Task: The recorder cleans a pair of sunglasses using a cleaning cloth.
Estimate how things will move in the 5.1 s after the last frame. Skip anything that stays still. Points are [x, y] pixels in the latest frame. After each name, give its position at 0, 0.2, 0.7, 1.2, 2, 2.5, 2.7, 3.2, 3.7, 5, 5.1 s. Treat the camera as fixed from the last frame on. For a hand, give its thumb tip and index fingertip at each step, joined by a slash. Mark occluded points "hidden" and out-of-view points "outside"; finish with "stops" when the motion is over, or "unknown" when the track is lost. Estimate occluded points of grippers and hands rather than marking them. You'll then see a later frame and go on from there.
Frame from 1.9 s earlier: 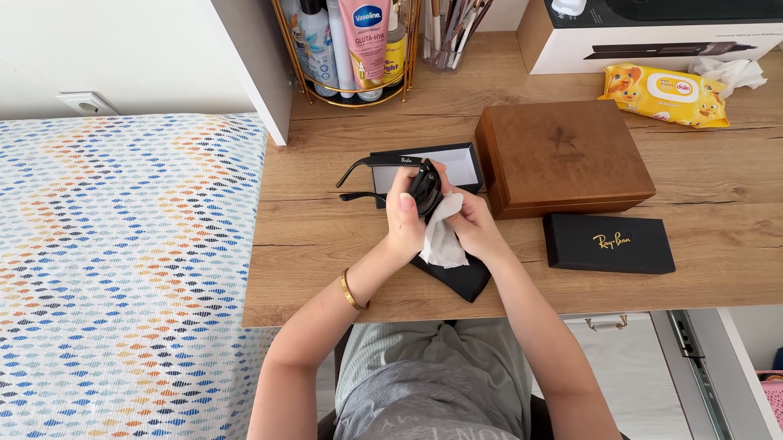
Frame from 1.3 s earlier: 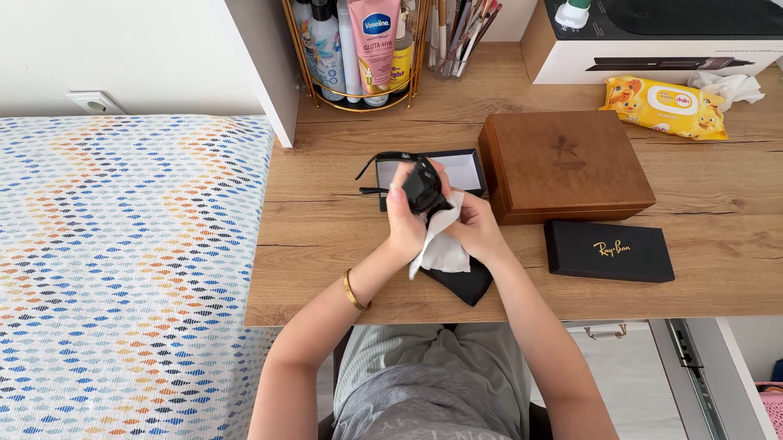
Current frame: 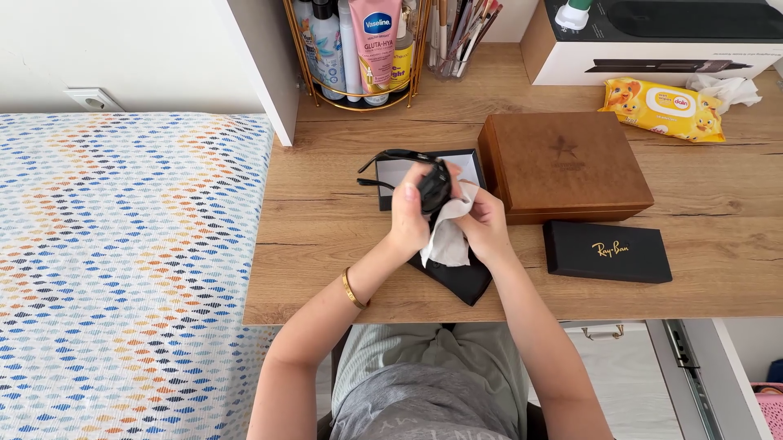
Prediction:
black sunglasses: [431, 183] [441, 185] [461, 180] [465, 187] [464, 188] [467, 191] [465, 183] [437, 183] [418, 180] [463, 221] [461, 231]
white wet wipe: [448, 232] [456, 229] [469, 237] [475, 242] [474, 243] [492, 228] [478, 227] [447, 233] [439, 232] [462, 263] [457, 276]
left hand: [407, 186]/[447, 173] [431, 194]/[458, 182] [469, 213]/[483, 195] [473, 224]/[487, 201] [468, 226]/[491, 200] [470, 226]/[492, 203] [456, 212]/[484, 189] [409, 175]/[453, 162] [368, 152]/[412, 133] [452, 245]/[470, 243] [448, 251]/[465, 254]
right hand: [449, 206]/[446, 191] [458, 205]/[456, 188] [462, 213]/[470, 198] [467, 217]/[472, 205] [461, 219]/[471, 206] [480, 198]/[479, 195] [475, 212]/[470, 196] [443, 223]/[439, 207] [440, 217]/[438, 208] [464, 247]/[464, 226] [463, 258]/[464, 240]

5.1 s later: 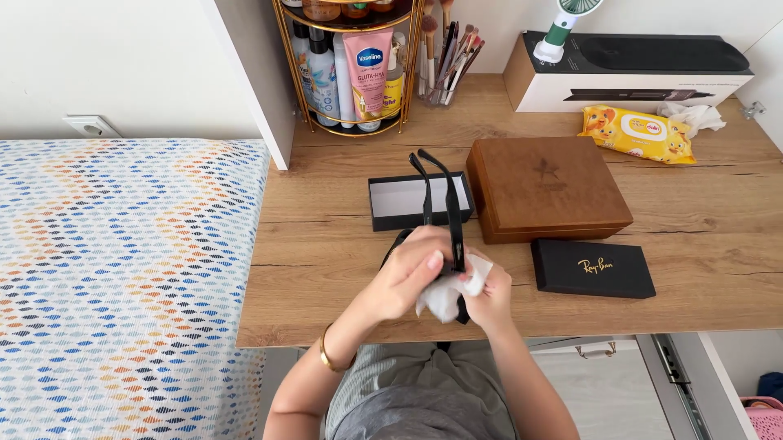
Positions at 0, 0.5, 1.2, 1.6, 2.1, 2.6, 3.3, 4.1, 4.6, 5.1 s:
black sunglasses: [453, 242] [448, 250] [405, 262] [425, 258] [446, 285] [466, 311] [412, 316] [384, 264] stops
white wet wipe: [450, 288] [489, 285] [494, 252] [477, 290] [494, 252] [434, 265] [482, 264] [540, 247] [512, 254] [512, 254]
black leather sunglasses case: [438, 287] [438, 287] [438, 287] [438, 287] [438, 287] [438, 287] [438, 287] [438, 287] [438, 287] [455, 259]
left hand: [441, 261]/[457, 264] [447, 292]/[449, 285] [462, 318]/[459, 305] [446, 316]/[451, 296] [442, 350]/[447, 337] [448, 382]/[463, 373] [389, 354]/[433, 358] [301, 262]/[347, 239] [303, 258]/[347, 232] [304, 256]/[347, 231]
right hand: [456, 271]/[456, 253] [481, 275]/[467, 252] [488, 218]/[478, 213] [468, 286]/[460, 269] [499, 235]/[481, 216] [424, 259]/[420, 234] [470, 283]/[456, 257] [519, 255]/[529, 233] [487, 282]/[485, 270] [480, 264]/[483, 261]

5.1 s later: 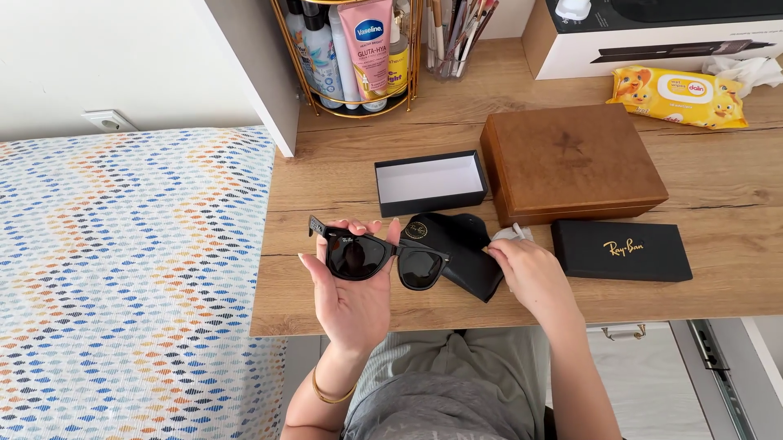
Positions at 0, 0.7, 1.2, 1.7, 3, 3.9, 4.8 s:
black sunglasses: [385, 255] [391, 253] [406, 255] [403, 255] [404, 267] [405, 208] [402, 189]
yellow cleaning cloth: [488, 249] [509, 234] [479, 261] [443, 274] [453, 282] [434, 238] [435, 210]
black leather sunglasses case: [459, 253] [422, 254] stops
left hand: [302, 255]/[344, 228] [310, 251]/[351, 227] [341, 265]/[376, 234] [346, 263]/[378, 233] [342, 264]/[380, 248] [362, 207]/[397, 187] [367, 181]/[396, 167]
right hand: [492, 252]/[496, 248] [540, 231]/[541, 228] [493, 246]/[503, 245] [453, 268]/[458, 246] [444, 244]/[443, 232] [432, 238]/[441, 220] [439, 201]/[433, 194]

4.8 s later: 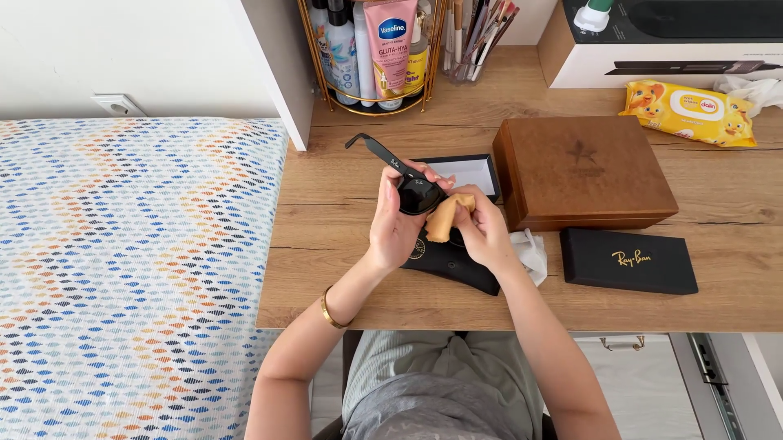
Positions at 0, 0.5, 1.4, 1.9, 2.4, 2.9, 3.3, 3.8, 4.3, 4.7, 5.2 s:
black sunglasses: [422, 193] [409, 187] [417, 205] [424, 208] [439, 223] [446, 236] [457, 238] [460, 241] [459, 241] [439, 228] [450, 234]
yellow cleaning cloth: [448, 215] [500, 189] [511, 260] [496, 259] [481, 232] [485, 231] [487, 236] [494, 231] [494, 236] [507, 242] [490, 271]
left hand: [387, 183]/[417, 171] [348, 178]/[378, 160] [356, 195]/[384, 174] [360, 203]/[390, 179] [391, 248]/[407, 217] [411, 258]/[421, 231] [415, 263]/[423, 237] [412, 271]/[422, 244] [410, 267]/[422, 240] [381, 256]/[393, 227] [377, 253]/[398, 230]
right hand: [454, 207]/[448, 199] [512, 180]/[499, 167] [527, 250]/[518, 232] [520, 256]/[500, 233] [474, 239]/[484, 214] [490, 227]/[493, 210] [493, 227]/[493, 211] [514, 224]/[502, 208] [504, 230]/[501, 210] [526, 243]/[516, 217] [506, 272]/[497, 244]

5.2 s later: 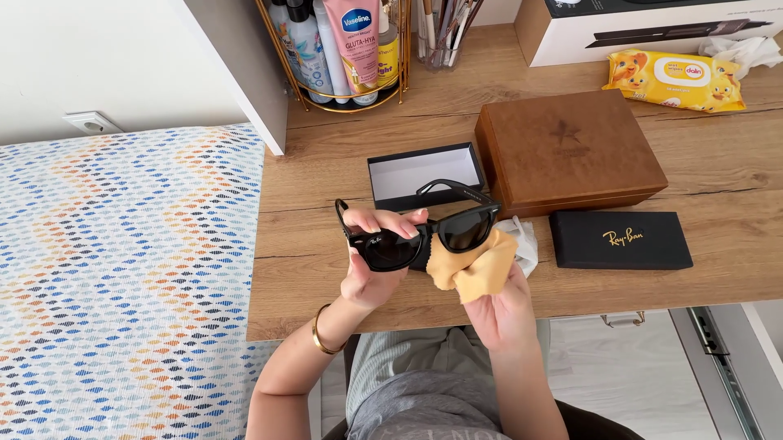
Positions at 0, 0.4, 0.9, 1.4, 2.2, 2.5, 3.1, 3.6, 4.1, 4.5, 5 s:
black sunglasses: [427, 232] [460, 250] [451, 269] [443, 257] [455, 246] [455, 247] [459, 236] [444, 246] [446, 251] [442, 241] [439, 241]
yellow cleaning cloth: [473, 264] [503, 252] [497, 264] [480, 253] [477, 253] [478, 254] [457, 261] [488, 253] [511, 253] [454, 251] [453, 247]
left hand: [354, 257]/[374, 231] [394, 292]/[423, 237] [400, 284]/[414, 251] [428, 256]/[458, 249] [442, 265]/[455, 242] [440, 265]/[452, 242] [443, 267]/[450, 237] [426, 253]/[447, 239] [427, 258]/[437, 263] [428, 260]/[438, 253] [426, 262]/[437, 250]
right hand: [489, 265]/[479, 236] [508, 253]/[513, 232] [508, 260]/[497, 241] [483, 248]/[469, 237] [480, 240]/[474, 226] [480, 243]/[486, 217] [452, 265]/[482, 219] [510, 237]/[477, 220] [532, 252]/[507, 206] [453, 251]/[475, 195] [456, 240]/[465, 198]

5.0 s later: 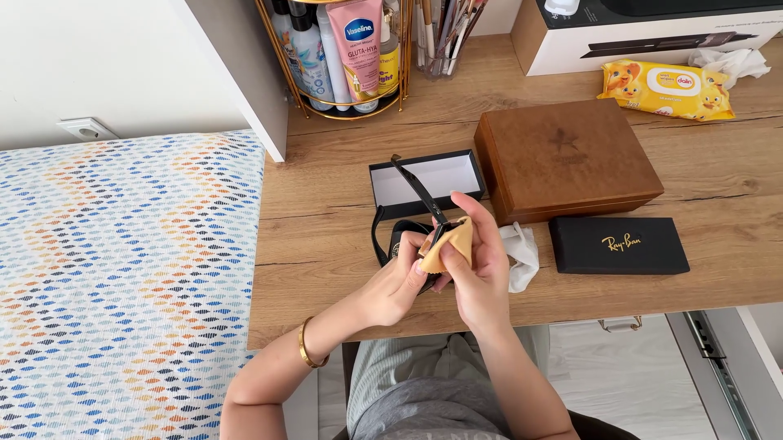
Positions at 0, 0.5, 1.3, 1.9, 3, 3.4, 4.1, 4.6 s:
black sunglasses: [434, 241] [432, 250] [438, 254] [446, 256] [443, 255] [437, 251] [440, 245] [440, 245]
yellow cleaning cloth: [448, 247] [466, 251] [482, 257] [476, 244] [476, 232] [454, 258] [451, 257] [449, 261]
left hand: [421, 262]/[433, 250] [416, 253]/[434, 253] [413, 256]/[433, 261] [425, 267]/[440, 265] [420, 270]/[457, 253] [406, 262]/[444, 247] [421, 266]/[438, 235] [410, 264]/[440, 235]
right hand: [451, 240]/[460, 198] [474, 238]/[470, 200] [489, 248]/[476, 241] [474, 247]/[453, 231] [483, 238]/[452, 221] [476, 258]/[449, 216] [435, 262]/[430, 225] [429, 266]/[431, 230]

